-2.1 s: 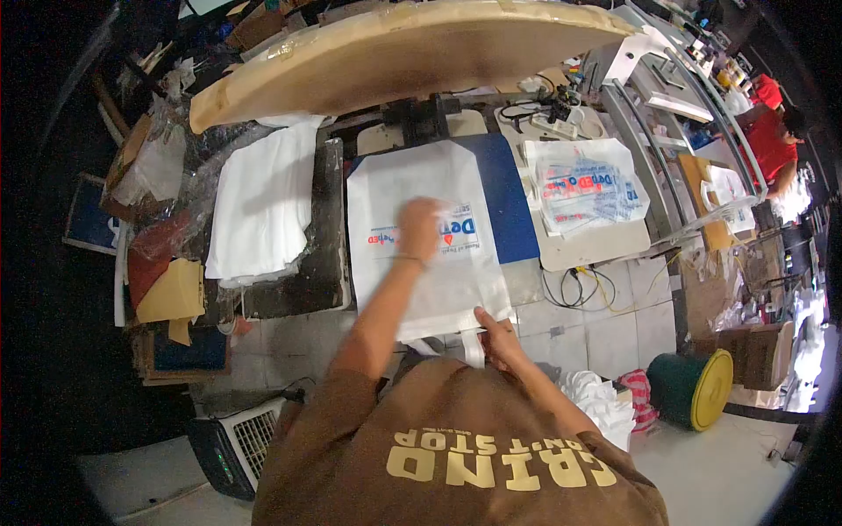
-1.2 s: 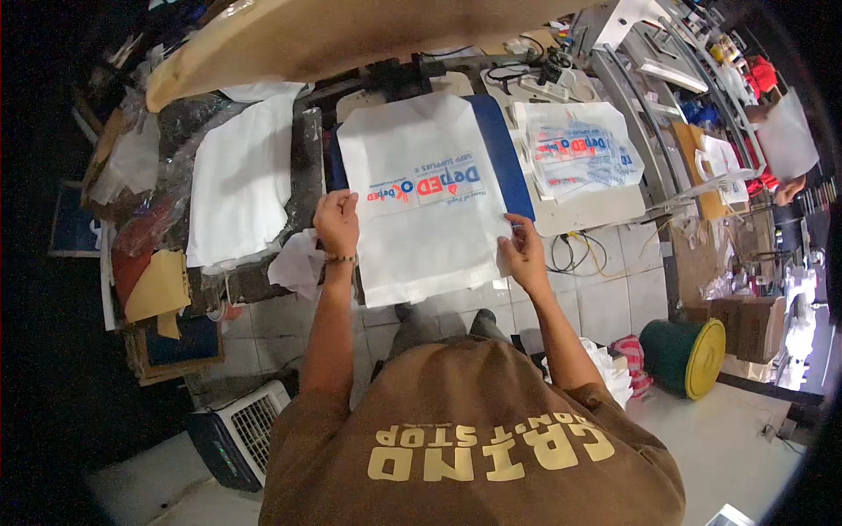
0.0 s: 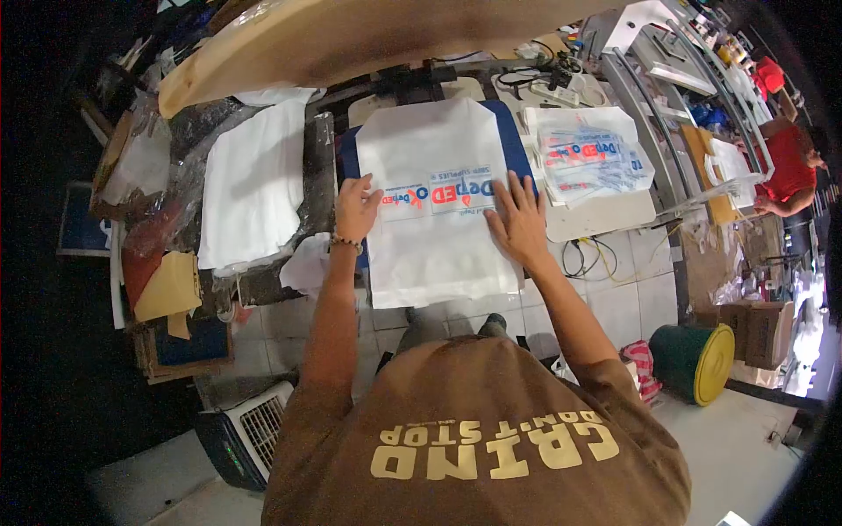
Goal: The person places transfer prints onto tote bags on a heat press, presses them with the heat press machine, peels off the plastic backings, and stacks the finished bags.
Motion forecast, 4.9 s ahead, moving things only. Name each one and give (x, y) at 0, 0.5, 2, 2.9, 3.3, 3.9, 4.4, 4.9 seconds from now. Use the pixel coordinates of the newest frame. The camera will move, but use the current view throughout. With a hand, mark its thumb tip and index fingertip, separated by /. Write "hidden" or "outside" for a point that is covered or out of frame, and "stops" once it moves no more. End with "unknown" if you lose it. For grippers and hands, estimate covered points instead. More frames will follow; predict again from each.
crumpled white wiping cloth: (307, 266) (307, 266) (307, 266) (307, 266) (307, 266) (299, 270) (401, 205) (482, 199)
left hand: (378, 191)/(371, 174) (397, 210)/(398, 208) (467, 186)/(462, 187) (459, 180)/(456, 177) (478, 200)/(481, 185) (324, 232)/(321, 223) (391, 205)/(395, 189) (480, 196)/(486, 187)
right hand: (490, 210)/(499, 178) (502, 210)/(502, 186) (500, 215)/(509, 190) (501, 214)/(505, 193) (502, 216)/(504, 187) (495, 217)/(502, 193) (495, 217)/(503, 190) (498, 219)/(515, 187)

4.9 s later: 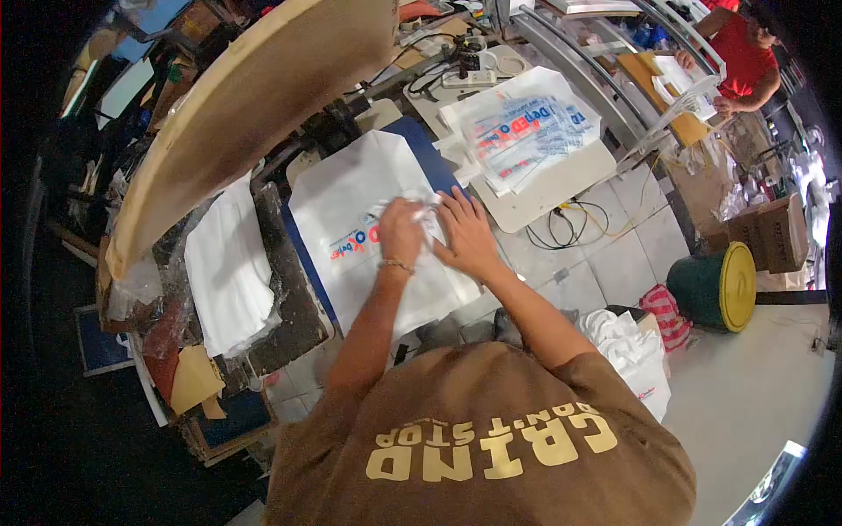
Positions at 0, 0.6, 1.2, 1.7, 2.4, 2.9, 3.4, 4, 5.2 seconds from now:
crumpled white wiping cloth: (418, 220) (374, 229) (392, 214) (380, 228) (302, 312) stops
left hand: (412, 220)/(413, 210) (385, 225)/(380, 215) (392, 205)/(387, 196) (373, 222)/(374, 212) (295, 299)/(283, 293) (402, 186)/(407, 177) (406, 218)/(406, 215) (398, 221)/(388, 200) unknown
right hand: (432, 238)/(438, 200) (432, 236)/(441, 195) (430, 238)/(438, 196) (428, 237)/(437, 196) (428, 236)/(436, 196) (430, 233)/(437, 195) (429, 235)/(428, 201) (429, 236)/(432, 198) (455, 270)/(464, 244)

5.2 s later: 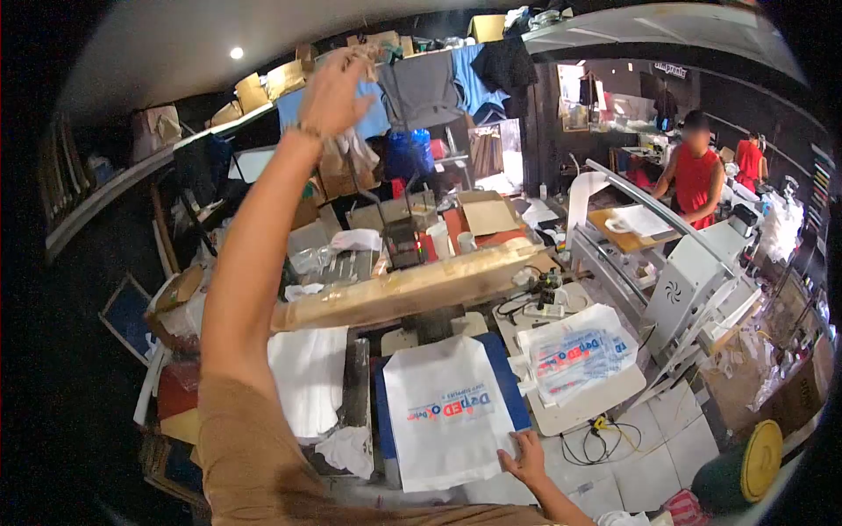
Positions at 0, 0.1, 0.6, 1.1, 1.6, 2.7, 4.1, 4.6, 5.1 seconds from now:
heat press upper platen with handle: (408, 285) (413, 287) (437, 369) (449, 418) (452, 418) (450, 412) hidden hidden (411, 302)
left hand: (372, 87)/(365, 58) (363, 71)/(354, 41) (347, 156)/(327, 115) (473, 483)/(452, 488) (451, 397)/(440, 398) (444, 385)/(423, 379) unknown
right hand: (500, 449)/(512, 432) (501, 448)/(516, 432) (519, 439)/(526, 431) (539, 479)/(539, 480) (496, 511)/(507, 509) (426, 510)/(454, 490) unknown

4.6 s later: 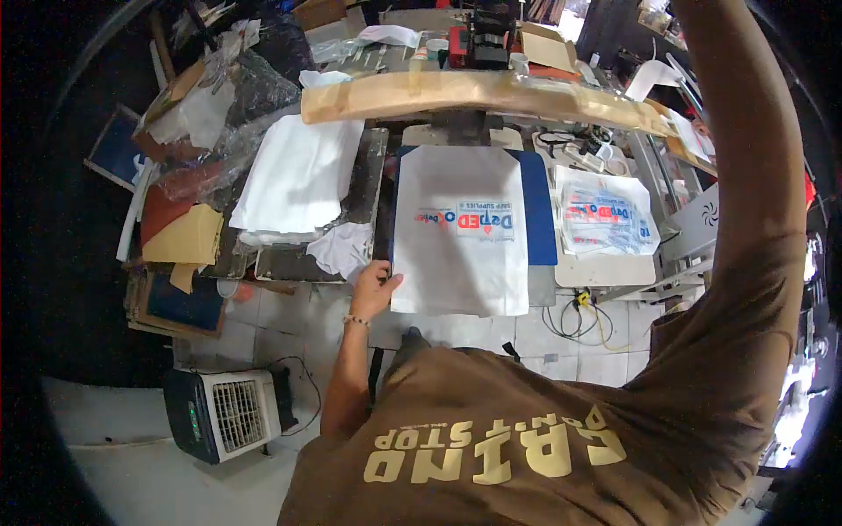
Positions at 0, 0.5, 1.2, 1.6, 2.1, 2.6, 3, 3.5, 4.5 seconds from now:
crumpled white wiping cloth: (342, 249) (341, 243) (411, 204) (413, 187) (492, 211) (535, 226) (537, 217) (512, 184) (364, 69)

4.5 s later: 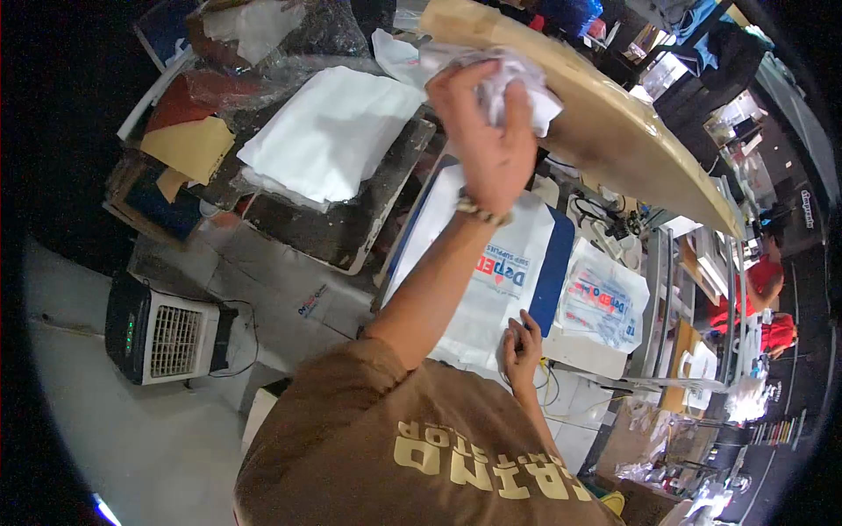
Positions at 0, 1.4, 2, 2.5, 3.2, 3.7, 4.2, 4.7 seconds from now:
crumpled white wiping cloth: (507, 87) (635, 153) (608, 229) (483, 254) (547, 285) (360, 236) (385, 233) (385, 233)
left hand: (517, 83)/(490, 66) (642, 182)/(640, 154) (574, 228)/(579, 224) (470, 251)/(471, 249) (526, 269)/(527, 270) (345, 225)/(344, 217) (439, 228)/(441, 213) (441, 244)/(442, 243)
right hand: (510, 329)/(513, 321) (510, 333)/(515, 322) (512, 331)/(515, 319) (514, 331)/(520, 320) (513, 331)/(519, 319) (520, 323)/(524, 315) (515, 314)/(530, 301) (517, 314)/(530, 303)

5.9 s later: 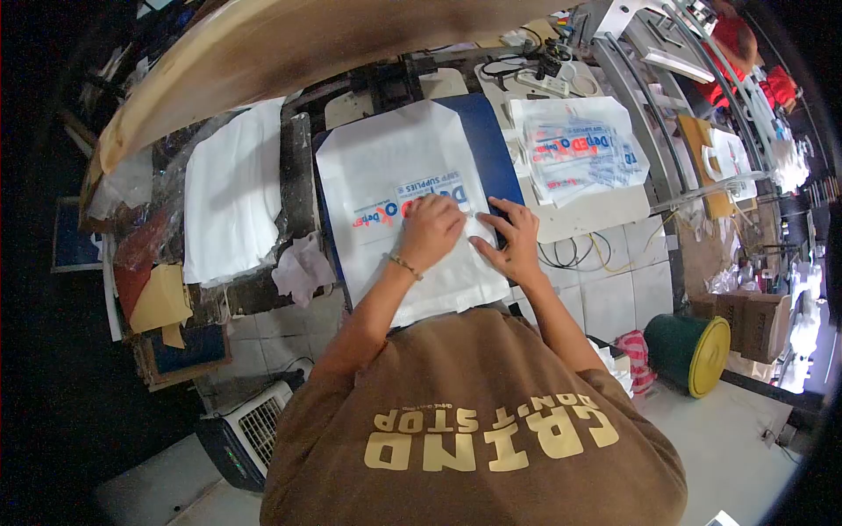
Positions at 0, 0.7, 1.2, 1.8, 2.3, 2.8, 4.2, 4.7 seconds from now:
white printed tote bag: (408, 210) (408, 210) (408, 210) (408, 210) (404, 216) (574, 259) (592, 420) (604, 426)
clear plastic transfer backing: (412, 205) (405, 202) (370, 201) (308, 152) hidden hidden hidden hidden
left hand: (459, 217)/(453, 211) (410, 172)/(407, 175) (385, 159)/(381, 161) (341, 140)/(338, 140) (281, 265)/(284, 266) (357, 325)/(348, 326) (488, 347)/(481, 341) (262, 222)/(248, 225)

